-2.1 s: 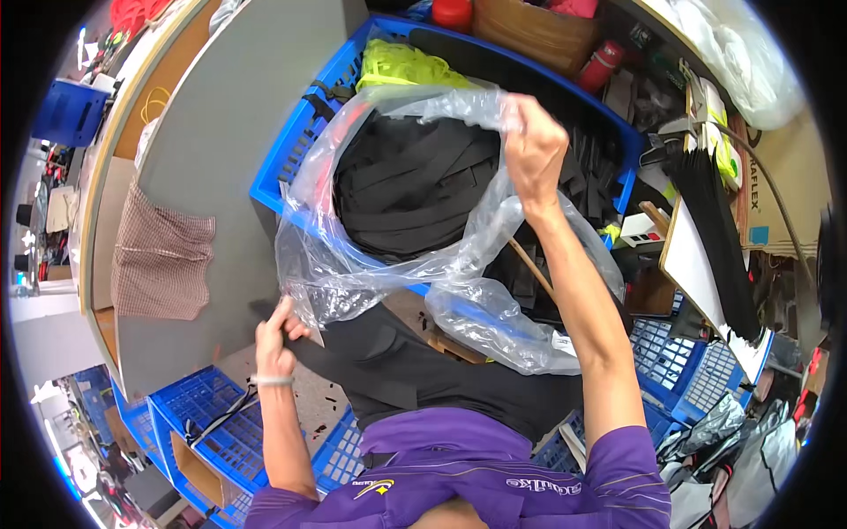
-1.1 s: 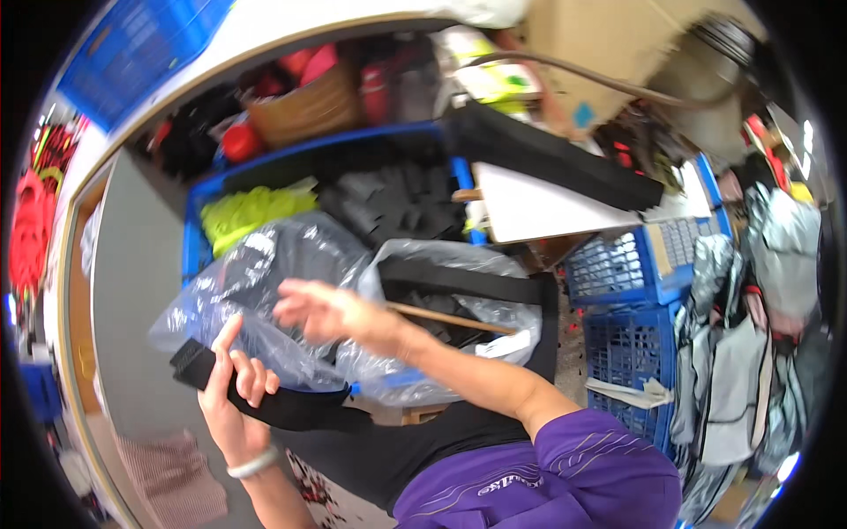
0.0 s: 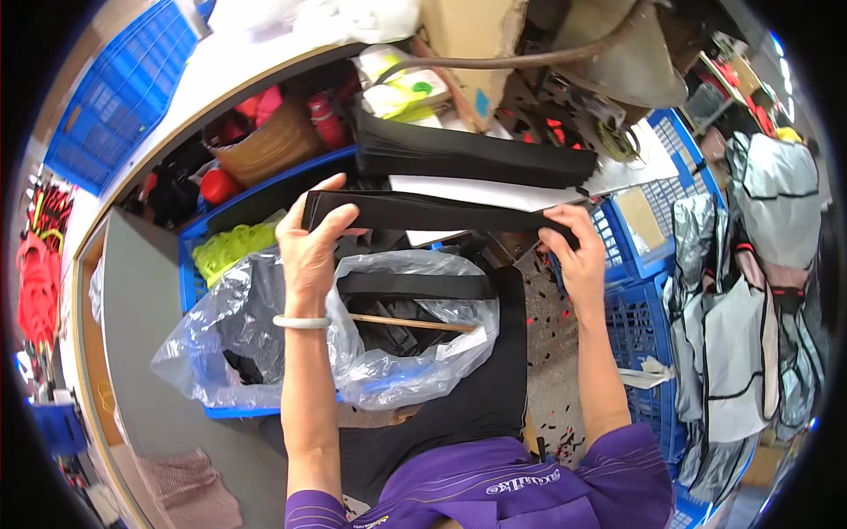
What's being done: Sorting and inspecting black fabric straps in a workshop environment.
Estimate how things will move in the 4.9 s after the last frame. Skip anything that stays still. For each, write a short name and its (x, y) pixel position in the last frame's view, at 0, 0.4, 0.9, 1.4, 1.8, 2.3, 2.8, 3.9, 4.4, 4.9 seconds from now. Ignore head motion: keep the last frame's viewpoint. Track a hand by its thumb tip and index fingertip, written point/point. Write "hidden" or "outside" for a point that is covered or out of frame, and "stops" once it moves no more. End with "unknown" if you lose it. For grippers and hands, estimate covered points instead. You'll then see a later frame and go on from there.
clear plastic bag of coiled black webbing: (245, 331) (245, 331) (245, 331) (245, 331) (245, 331) (263, 349) (222, 346) (227, 351) (235, 348) (249, 346)
thin bundle of long black straps: (443, 213) (461, 197) (468, 178) (470, 154) hidden hidden hidden hidden hidden hidden
left hand: (350, 210)/(341, 178) (377, 213)/(373, 200) (334, 169)/(336, 150) (346, 151)/(371, 131) (200, 288)/(173, 279) (272, 438)/(255, 436) (200, 420)/(188, 412) (259, 350)/(236, 309) (233, 326)/(212, 301) (240, 302)/(223, 287)
right hand: (546, 233)/(550, 221) (552, 226)/(557, 210) (588, 221)/(593, 209) (580, 187)/(570, 167) (503, 276)/(506, 253) (322, 354)/(299, 341) (279, 213)/(279, 207) (211, 321)/(223, 325) (217, 340)/(218, 336) (196, 316)/(194, 309)

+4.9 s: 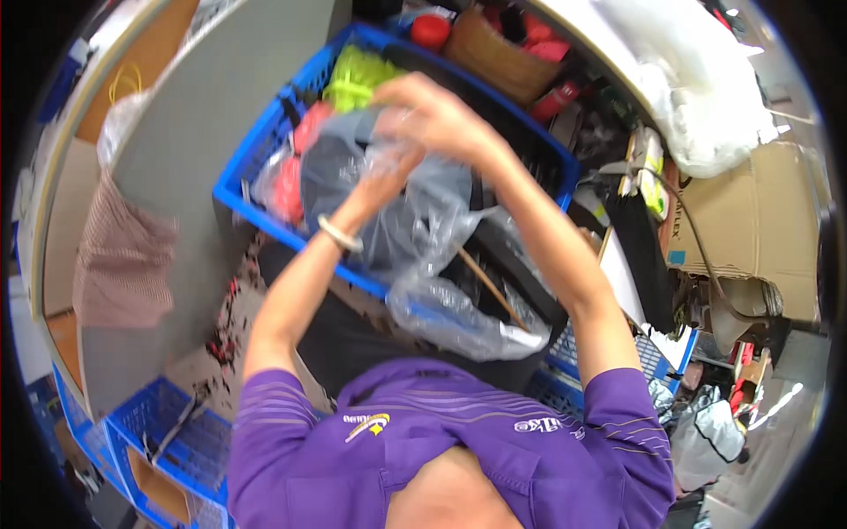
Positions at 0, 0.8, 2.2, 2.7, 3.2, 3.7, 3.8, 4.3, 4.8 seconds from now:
clear plastic bag of coiled black webbing: (384, 198) (379, 197) (376, 187) (379, 181) (375, 170) (373, 189) stops
left hand: (411, 154)/(397, 122) (389, 184)/(396, 176) (367, 252)/(367, 265) (375, 233)/(382, 259) (383, 129)/(378, 136) (391, 172)/(391, 176) (393, 167)/(393, 175) (395, 162)/(398, 180) (398, 189)/(394, 184)
right hand: (385, 128)/(380, 117) (385, 134)/(383, 162) (404, 148)/(410, 147) (393, 128)/(392, 137) (383, 146)/(379, 142) (394, 154)/(402, 158) (406, 143)/(403, 141) (401, 178)/(399, 157) (425, 184)/(421, 186)

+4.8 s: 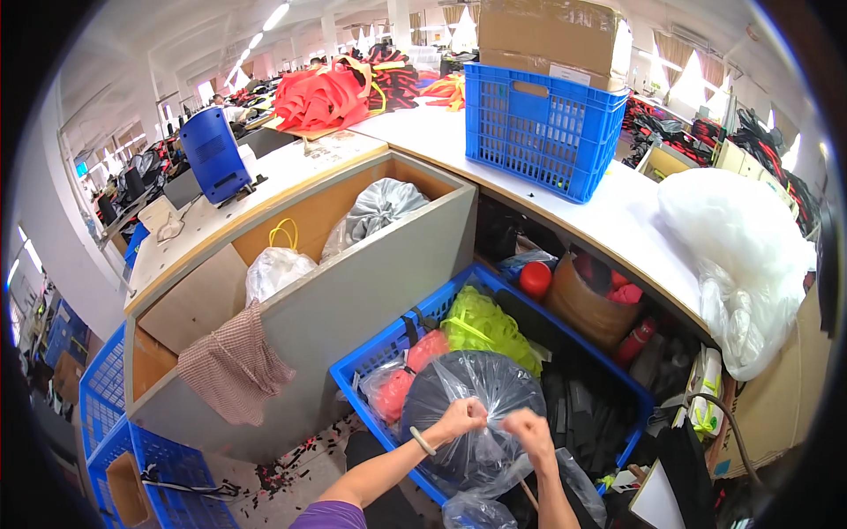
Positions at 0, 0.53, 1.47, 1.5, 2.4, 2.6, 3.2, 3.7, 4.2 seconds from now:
open plastic bag of cut black straps with a wooden stick: (523, 500) (523, 500) (523, 500) (523, 500) (523, 500) (523, 500) (523, 500) (539, 513) (538, 521)
left hand: (487, 423)/(486, 418) (472, 405)/(474, 396) (466, 439)/(462, 442) (466, 444)/(461, 447) (465, 422)/(464, 419) (464, 420)/(466, 416) (468, 441)/(466, 441) (470, 489)/(449, 488) (471, 507)/(469, 506)
right hand: (508, 424)/(505, 425) (486, 401)/(482, 395) (487, 399)/(490, 396) (490, 394)/(493, 392) (480, 421)/(471, 410) (477, 414)/(469, 408) (479, 413)/(481, 411) (579, 521)/(610, 506) (589, 502)/(594, 507)

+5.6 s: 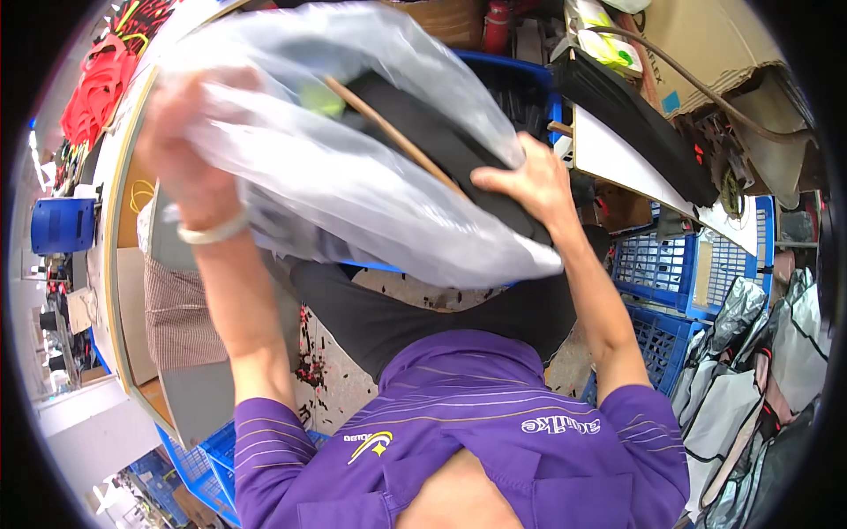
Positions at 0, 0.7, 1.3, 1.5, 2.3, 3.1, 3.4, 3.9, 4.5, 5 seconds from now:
open plastic bag of cut black straps with a wooden stick: (371, 152) (368, 178) (387, 175) (364, 185) (361, 189) (360, 189) (353, 184) (361, 178) (367, 183) (364, 186)
left hand: (176, 104)/(210, 71) (296, 203)/(277, 205) (335, 171)/(317, 177) (316, 183)/(298, 193) (318, 173)/(299, 182) (294, 194)/(281, 184) (315, 170)/(321, 147) (298, 236)/(276, 191) (297, 232)/(277, 193) (266, 237)/(265, 198)
right hand: (483, 180)/(512, 154) (413, 144)/(432, 125) (471, 177)/(474, 183) (451, 182)/(453, 186) (444, 189)/(441, 214) (379, 164)/(367, 139) (364, 189)/(363, 149) (389, 177)/(369, 142) (462, 158)/(481, 146) (457, 140)/(478, 148)

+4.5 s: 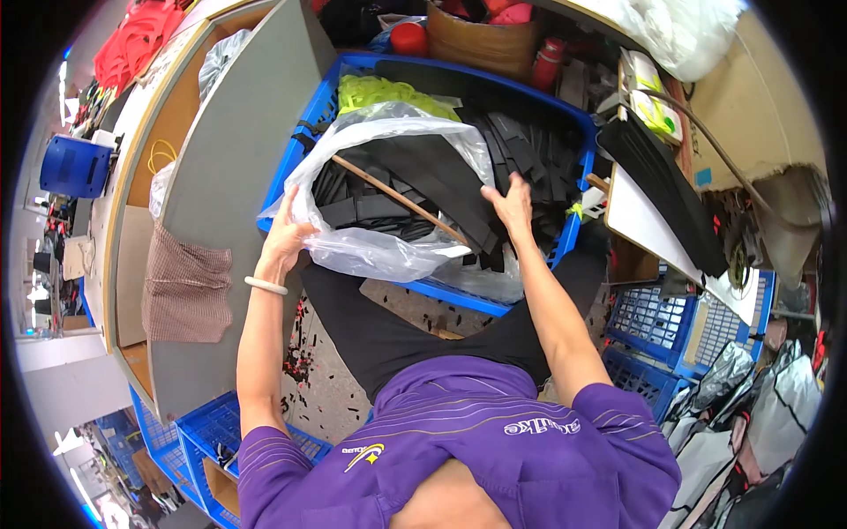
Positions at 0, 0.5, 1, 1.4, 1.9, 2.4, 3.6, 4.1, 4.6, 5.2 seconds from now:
thick stack of long black straps: (664, 192) (664, 192) (664, 192) (664, 192) (670, 196) (647, 197) (416, 216) (451, 173) (438, 183) (415, 193)
open plastic bag of cut black straps with a wooden stick: (392, 194) (391, 197) (381, 217) (381, 230) (393, 226) (393, 226) (393, 226) (391, 201) (392, 204) (379, 218)
left hand: (317, 232)/(301, 187) (287, 233)/(291, 191) (295, 265)/(276, 220) (306, 260)/(285, 233) (602, 168)/(564, 144) (623, 151)/(579, 138) (344, 200)/(313, 202) (324, 108)/(320, 130) (319, 159)/(293, 146) (268, 240)/(247, 230)
right hand: (490, 187)/(510, 179) (494, 172)/(512, 183) (488, 193)/(501, 207) (521, 221)/(534, 219) (643, 178)/(659, 165) (615, 208)/(647, 176) (440, 255)/(435, 223) (458, 179)/(459, 183) (444, 192)/(463, 161) (400, 194)/(426, 175)

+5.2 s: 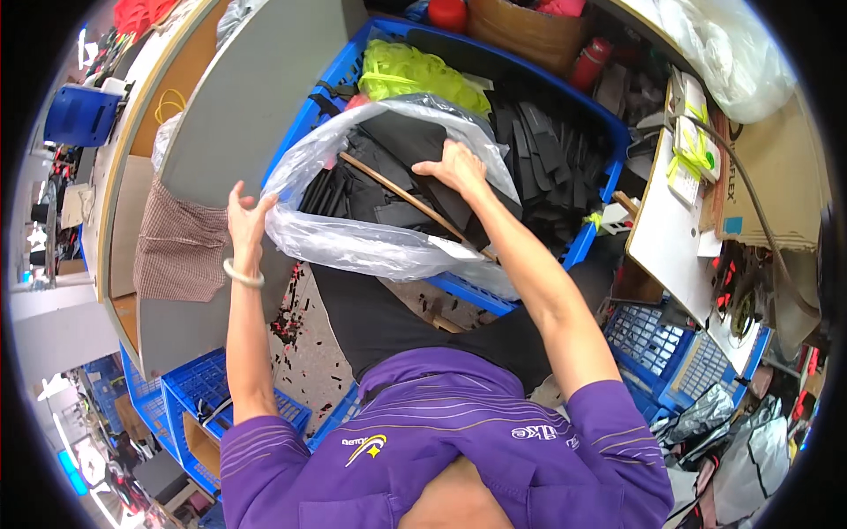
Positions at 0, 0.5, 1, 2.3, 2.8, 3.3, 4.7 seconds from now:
open plastic bag of cut black straps with a wooden stick: (390, 192) (396, 196) (390, 206) (445, 216) stops
small stack of short black strap pieces: hidden (407, 222) (407, 222) (452, 249) (451, 255) (461, 278) (512, 227)
left hand: (269, 201)/(249, 188) (378, 270)/(393, 257) (389, 318)/(396, 313) (425, 250)/(432, 246) (439, 264)/(446, 249) (458, 288)/(452, 267) (517, 214)/(517, 222)
right hand: (418, 171)/(448, 154) (444, 169)/(461, 144) (441, 193)/(443, 169) (485, 283)/(491, 249) (490, 275)/(490, 255) (500, 292)/(499, 287) (526, 217)/(520, 230)

